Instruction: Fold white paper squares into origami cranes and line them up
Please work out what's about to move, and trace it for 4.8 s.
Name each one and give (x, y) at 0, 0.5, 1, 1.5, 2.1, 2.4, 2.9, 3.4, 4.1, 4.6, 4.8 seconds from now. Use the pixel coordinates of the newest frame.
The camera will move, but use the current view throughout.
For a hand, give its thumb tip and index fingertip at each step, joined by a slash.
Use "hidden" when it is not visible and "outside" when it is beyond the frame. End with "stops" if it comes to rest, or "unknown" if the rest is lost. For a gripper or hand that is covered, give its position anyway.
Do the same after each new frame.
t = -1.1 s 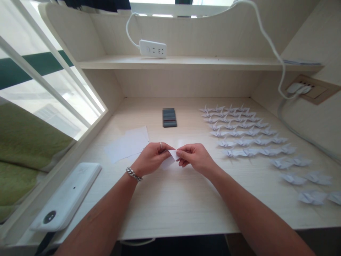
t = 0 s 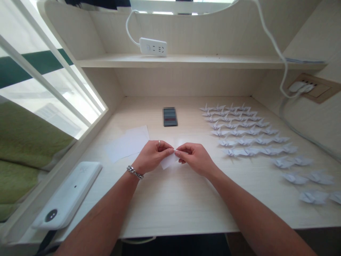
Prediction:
partly folded white origami paper: (170, 158) (170, 158) (171, 158) (172, 158) (172, 158) (170, 157) (172, 158) (168, 152) (171, 155) (174, 147) (175, 154)
right hand: (175, 152)/(176, 155) (176, 151)/(176, 155) (176, 150)/(177, 155) (176, 150)/(177, 155) (176, 151)/(176, 155) (177, 150)/(177, 154) (177, 150)/(178, 155) (182, 147)/(182, 153) (178, 148)/(178, 148) (186, 139)/(180, 148) (179, 148)/(179, 148)

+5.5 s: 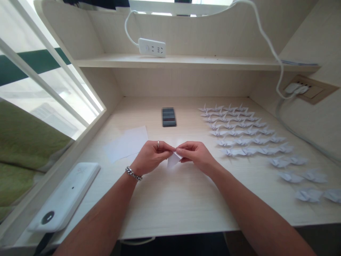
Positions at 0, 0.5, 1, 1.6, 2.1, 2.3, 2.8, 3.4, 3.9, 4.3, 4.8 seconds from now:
partly folded white origami paper: (173, 158) (173, 155) (173, 156) (172, 156) (172, 153) (172, 150) (171, 148) stops
left hand: (173, 152)/(175, 151) (173, 147)/(173, 145) (175, 150)/(173, 146) (176, 150)/(173, 146) (175, 148)/(172, 143) (177, 151)/(174, 145) (176, 149)/(173, 143) (177, 148)/(173, 143) (177, 149)/(175, 144) (178, 151)/(175, 146) (175, 146)/(171, 144)

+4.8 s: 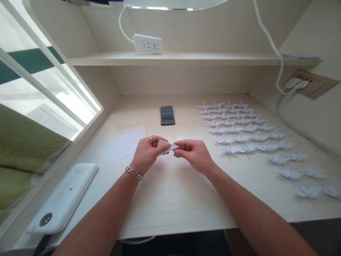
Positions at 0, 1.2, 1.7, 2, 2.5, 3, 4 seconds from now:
partly folded white origami paper: (167, 146) (167, 149) (169, 153) (170, 154) (167, 151) (172, 156) (171, 155)
left hand: (172, 145)/(168, 143) (175, 150)/(173, 148) (173, 144)/(171, 152) (174, 146)/(172, 152) (170, 143)/(167, 148) (176, 149)/(174, 153) (173, 148)/(171, 152)
right hand: (173, 153)/(173, 144) (172, 152)/(173, 154) (173, 149)/(175, 154) (174, 149)/(176, 154) (175, 150)/(178, 153) (175, 151)/(175, 155) (176, 149)/(178, 153)

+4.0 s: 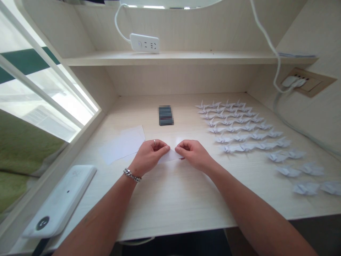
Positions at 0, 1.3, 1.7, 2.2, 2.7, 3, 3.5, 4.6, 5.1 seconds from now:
partly folded white origami paper: (170, 155) (179, 152) (174, 151) (173, 155) (171, 158) (168, 156) (161, 149) (178, 154) (176, 148)
left hand: (171, 148)/(169, 152) (170, 153)/(172, 148) (172, 151)/(172, 151) (172, 149)/(171, 153) (172, 149)/(171, 152) (169, 147)/(167, 151) (161, 142)/(158, 144) (168, 151)/(169, 154) (172, 147)/(171, 149)
right hand: (175, 149)/(177, 153) (181, 143)/(182, 145) (178, 145)/(177, 147) (175, 149)/(175, 152) (175, 150)/(174, 154) (178, 152)/(176, 155) (185, 145)/(184, 147) (183, 146)/(183, 150) (175, 148)/(177, 152)

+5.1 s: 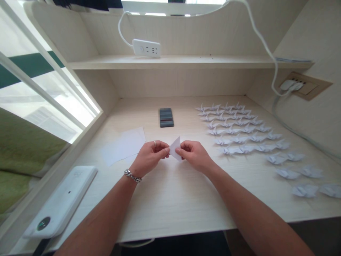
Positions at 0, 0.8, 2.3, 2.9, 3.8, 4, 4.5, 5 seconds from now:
partly folded white origami paper: (176, 149) (170, 146) (168, 145) (169, 146) (168, 144) (169, 145) (171, 144) (172, 143)
left hand: (172, 149)/(171, 151) (175, 148)/(172, 149) (169, 143)/(170, 135) (169, 142)/(167, 131) (169, 143)/(170, 132) (169, 143)/(169, 131) (172, 146)/(168, 130) (174, 148)/(171, 132)
right hand: (175, 149)/(177, 154) (175, 150)/(173, 151) (174, 148)/(173, 148) (174, 146)/(172, 146) (173, 147)/(172, 146) (175, 146)/(172, 148) (176, 150)/(170, 144) (177, 149)/(172, 147)

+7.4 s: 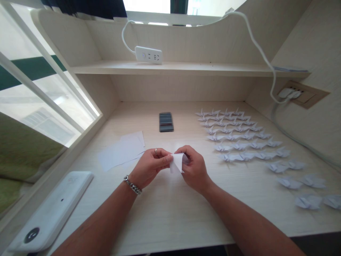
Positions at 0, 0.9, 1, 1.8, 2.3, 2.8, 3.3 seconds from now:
partly folded white origami paper: (177, 161) (172, 150) (171, 150) (172, 154) (172, 155) (174, 157) (177, 153)
left hand: (175, 158)/(172, 160) (169, 149)/(167, 150) (169, 149)/(166, 149) (175, 155)/(174, 148) (177, 156)/(173, 151) (178, 157)/(173, 151) (180, 158)/(175, 157)
right hand: (174, 160)/(176, 157) (177, 151)/(177, 146) (177, 150)/(177, 145) (177, 151)/(177, 143) (175, 153)/(175, 144) (176, 151)/(176, 146) (178, 149)/(180, 143)

